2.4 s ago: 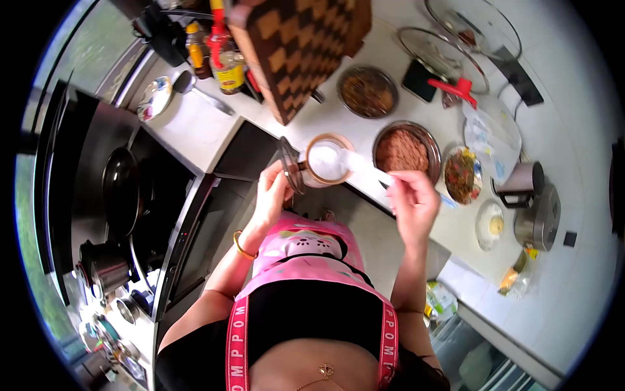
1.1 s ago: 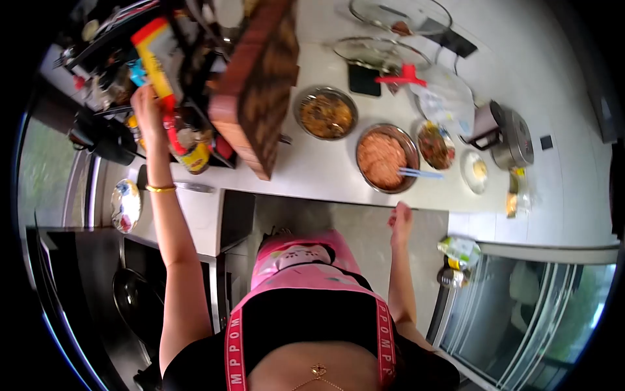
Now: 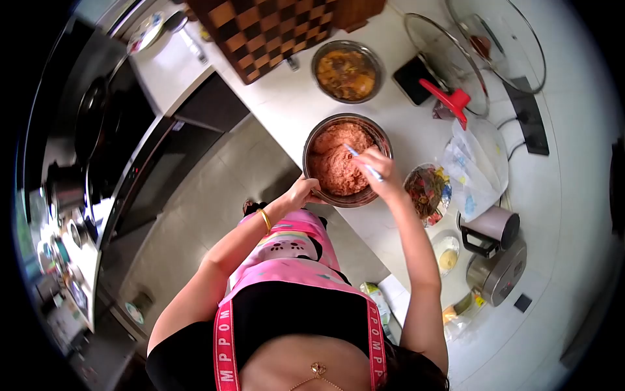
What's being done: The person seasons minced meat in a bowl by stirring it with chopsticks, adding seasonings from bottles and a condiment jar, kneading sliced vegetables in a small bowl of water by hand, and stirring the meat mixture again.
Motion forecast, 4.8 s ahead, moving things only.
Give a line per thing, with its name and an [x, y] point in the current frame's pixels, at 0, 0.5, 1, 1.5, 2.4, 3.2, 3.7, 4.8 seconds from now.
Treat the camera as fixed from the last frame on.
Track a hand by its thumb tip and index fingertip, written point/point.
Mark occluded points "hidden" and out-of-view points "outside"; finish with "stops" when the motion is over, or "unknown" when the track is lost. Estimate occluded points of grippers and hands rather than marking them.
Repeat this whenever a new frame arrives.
steel bowl of minced meat: [347, 160] [196, 234] [144, 333] [131, 345] [95, 326] [75, 271] [73, 269] [74, 266]
pair of light blue chopsticks: [364, 163] [239, 213] [152, 309] [132, 330] [99, 324] [75, 266] [72, 255] [76, 268]
left hand: [318, 184]/[325, 185] [225, 250]/[227, 230] [172, 327]/[169, 316] [151, 339]/[148, 332] [108, 325]/[106, 320] [87, 278]/[88, 273] [84, 277]/[84, 271] [84, 274]/[83, 269]
right hand: [354, 166]/[355, 163] [222, 228]/[222, 228] [149, 319]/[149, 318] [133, 338]/[133, 337] [98, 327]/[98, 326] [75, 269]/[75, 268] [71, 255]/[72, 256] [75, 267]/[75, 267]

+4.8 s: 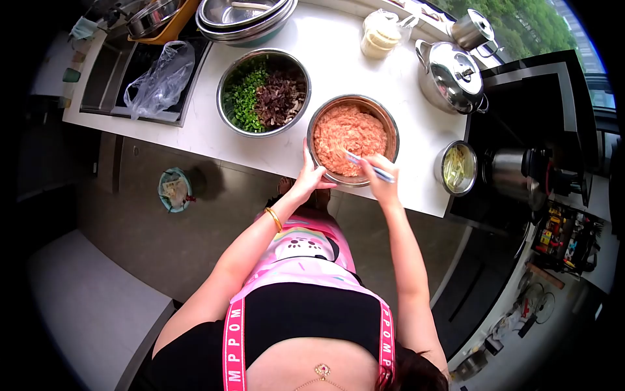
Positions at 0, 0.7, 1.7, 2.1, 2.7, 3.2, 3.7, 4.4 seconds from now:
pair of light blue chopsticks: [369, 167] [355, 146] [358, 144] [355, 174] [376, 170] [377, 178] stops
small steel bowl of water and sliced vegetables: [457, 168] [457, 168] [457, 168] [457, 168] [457, 168] [457, 168] [454, 175] [454, 186]
bunch of pale sliced vegetables: [455, 167] [455, 167] [455, 167] [455, 167] [455, 167] [457, 169] [453, 178] [455, 188]
left hand: [326, 169]/[305, 141] [326, 171]/[307, 141] [326, 169]/[307, 142] [328, 167]/[312, 143] [362, 227]/[362, 224] [459, 206]/[460, 198] [449, 188]/[455, 167] [446, 199]/[460, 170]
right hand: [366, 156]/[365, 157] [355, 139]/[355, 140] [352, 143]/[352, 141] [350, 168]/[350, 164] [378, 175]/[403, 158] [464, 187]/[461, 182] [457, 195]/[457, 187] [458, 206]/[457, 199]

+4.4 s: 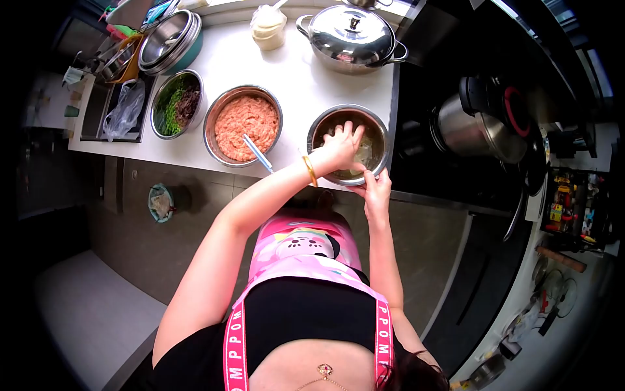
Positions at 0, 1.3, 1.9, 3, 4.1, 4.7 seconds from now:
small steel bowl of water and sliced vegetables: [349, 145] [349, 142] [356, 140] [322, 126] [253, 101] [240, 93]
bunch of pale sliced vegetables: [359, 150] [367, 136] [371, 145] [339, 126] [283, 94] hidden
left hand: [356, 167]/[364, 127] [351, 140]/[364, 117] [358, 162]/[372, 133] [340, 128]/[320, 101] [280, 98]/[262, 81] unknown
right hand: [367, 170]/[367, 163] [369, 167]/[369, 158] [376, 166]/[376, 157] [353, 146]/[352, 132] [287, 104]/[287, 91] [274, 95]/[274, 85]

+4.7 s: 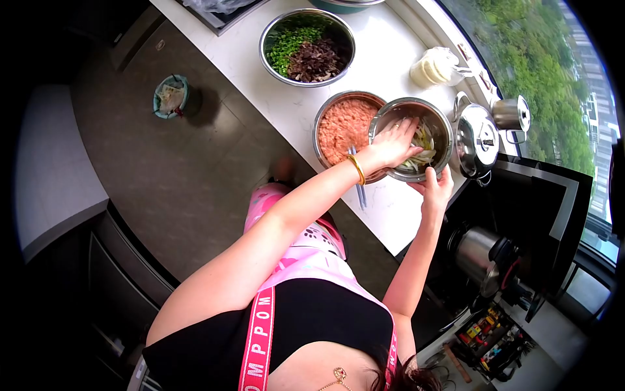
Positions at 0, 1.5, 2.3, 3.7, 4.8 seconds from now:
pair of light blue chopsticks: [357, 178] [357, 178] [357, 178] [352, 148] [373, 147]
small steel bowl of water and sliced vegetables: [411, 139] [418, 214] stops
right hand: [429, 167]/[432, 155] [417, 232]/[417, 226] [373, 227]/[370, 226] [349, 145]/[352, 143] [368, 152]/[371, 150]

